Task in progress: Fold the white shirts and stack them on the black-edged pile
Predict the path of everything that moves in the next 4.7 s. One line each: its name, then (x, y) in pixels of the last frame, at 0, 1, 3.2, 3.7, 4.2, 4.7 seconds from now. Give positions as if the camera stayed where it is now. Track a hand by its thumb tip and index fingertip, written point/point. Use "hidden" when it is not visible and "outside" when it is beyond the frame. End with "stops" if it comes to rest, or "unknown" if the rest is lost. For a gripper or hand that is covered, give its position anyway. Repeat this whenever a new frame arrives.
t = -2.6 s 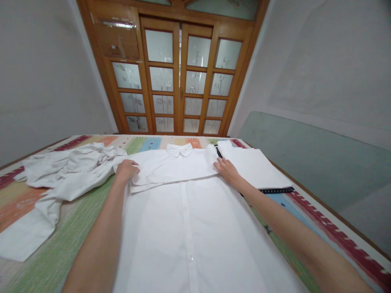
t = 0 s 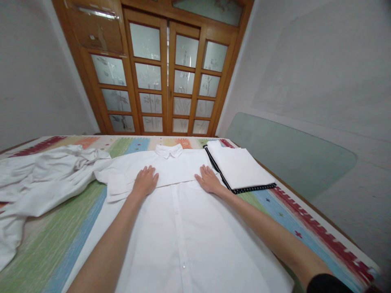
left hand: (156, 175)/(156, 171) (159, 177)/(157, 179) (162, 178)/(162, 173) (163, 178)/(163, 172) (162, 178)/(161, 170) (159, 178)/(157, 171)
right hand: (195, 176)/(200, 168) (212, 170)/(210, 171) unknown

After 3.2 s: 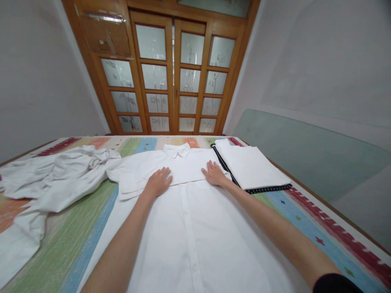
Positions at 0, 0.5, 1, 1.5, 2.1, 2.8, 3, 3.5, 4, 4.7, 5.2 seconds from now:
left hand: (170, 177)/(170, 172) (171, 177)/(171, 171) (170, 177)/(169, 169) (167, 177)/(165, 170) (167, 177)/(166, 172) (166, 176)/(164, 173) (166, 175)/(163, 173) (158, 171)/(156, 170) (138, 175)/(128, 172) (123, 174)/(124, 166) (107, 173)/(94, 173)

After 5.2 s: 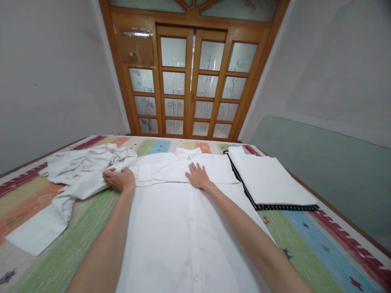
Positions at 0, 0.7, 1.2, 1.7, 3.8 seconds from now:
left hand: (125, 170)/(114, 169) (132, 165)/(104, 155) unknown
right hand: (187, 173)/(190, 165) (186, 173)/(189, 165) (186, 173)/(189, 165) (186, 173)/(190, 165) (214, 167)/(216, 161)

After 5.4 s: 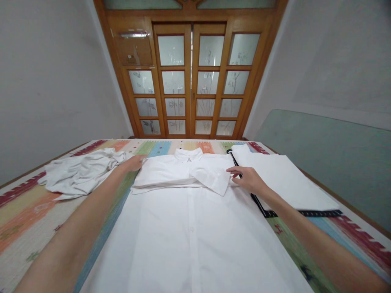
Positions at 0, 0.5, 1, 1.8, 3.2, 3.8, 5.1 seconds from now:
white button-up collared shirt: (192, 216) (192, 215) (192, 215) (192, 216) (190, 225) (190, 226) (189, 229)
left hand: (142, 163)/(148, 159) (147, 159)/(148, 160) (145, 160)/(148, 160) (157, 166)/(155, 168) (134, 186)/(133, 188) stops
right hand: (234, 179)/(226, 173) (235, 169)/(238, 175) (231, 166)/(233, 167) (217, 177)/(216, 173) (210, 181)/(214, 172) unknown

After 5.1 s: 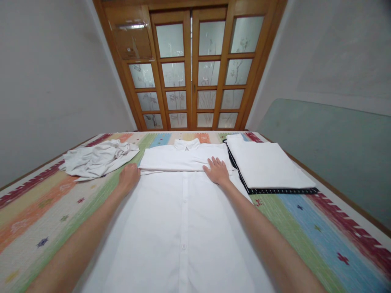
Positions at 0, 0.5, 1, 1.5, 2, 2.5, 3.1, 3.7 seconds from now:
white button-up collared shirt: (185, 205) (185, 206) (186, 205) (187, 206) (188, 206) (187, 209) (186, 214) (184, 218)
left hand: (137, 169)/(138, 170) (132, 172)/(134, 174) (161, 166)/(160, 161) (160, 168)/(158, 162) (160, 169)/(157, 162) (159, 189)/(159, 177) (122, 217)/(118, 202) (111, 238)/(115, 216)
right hand: (204, 167)/(209, 160) (204, 167)/(208, 159) (203, 168)/(206, 160) (203, 168)/(207, 160) (203, 169)/(207, 161) (205, 194)/(202, 181) (244, 231)/(242, 209) (267, 247)/(262, 226)

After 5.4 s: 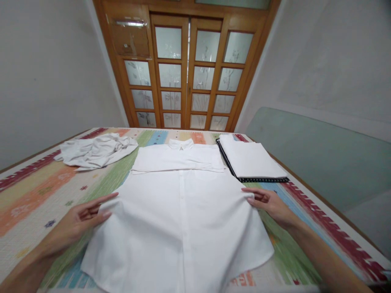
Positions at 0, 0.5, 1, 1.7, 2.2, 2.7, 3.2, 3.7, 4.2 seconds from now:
white button-up collared shirt: (183, 202) (183, 201) (183, 191) (182, 190) (180, 183) (180, 188) (179, 190) (182, 196) (181, 199)
left hand: (112, 212)/(116, 194) (131, 193)/(132, 188) (121, 176)/(122, 175) (117, 169)/(116, 171) (136, 163)/(133, 166) (136, 169)/(132, 171) (133, 176)/(130, 183) (127, 190)/(125, 193) (129, 190)/(118, 196)
right hand: (247, 199)/(240, 190) (235, 186)/(230, 187) (240, 172)/(237, 172) (239, 164)/(239, 168) (224, 156)/(223, 158) (220, 166)/(221, 166) (227, 168)/(229, 177) (227, 180)/(231, 183) (231, 185)/(234, 181)

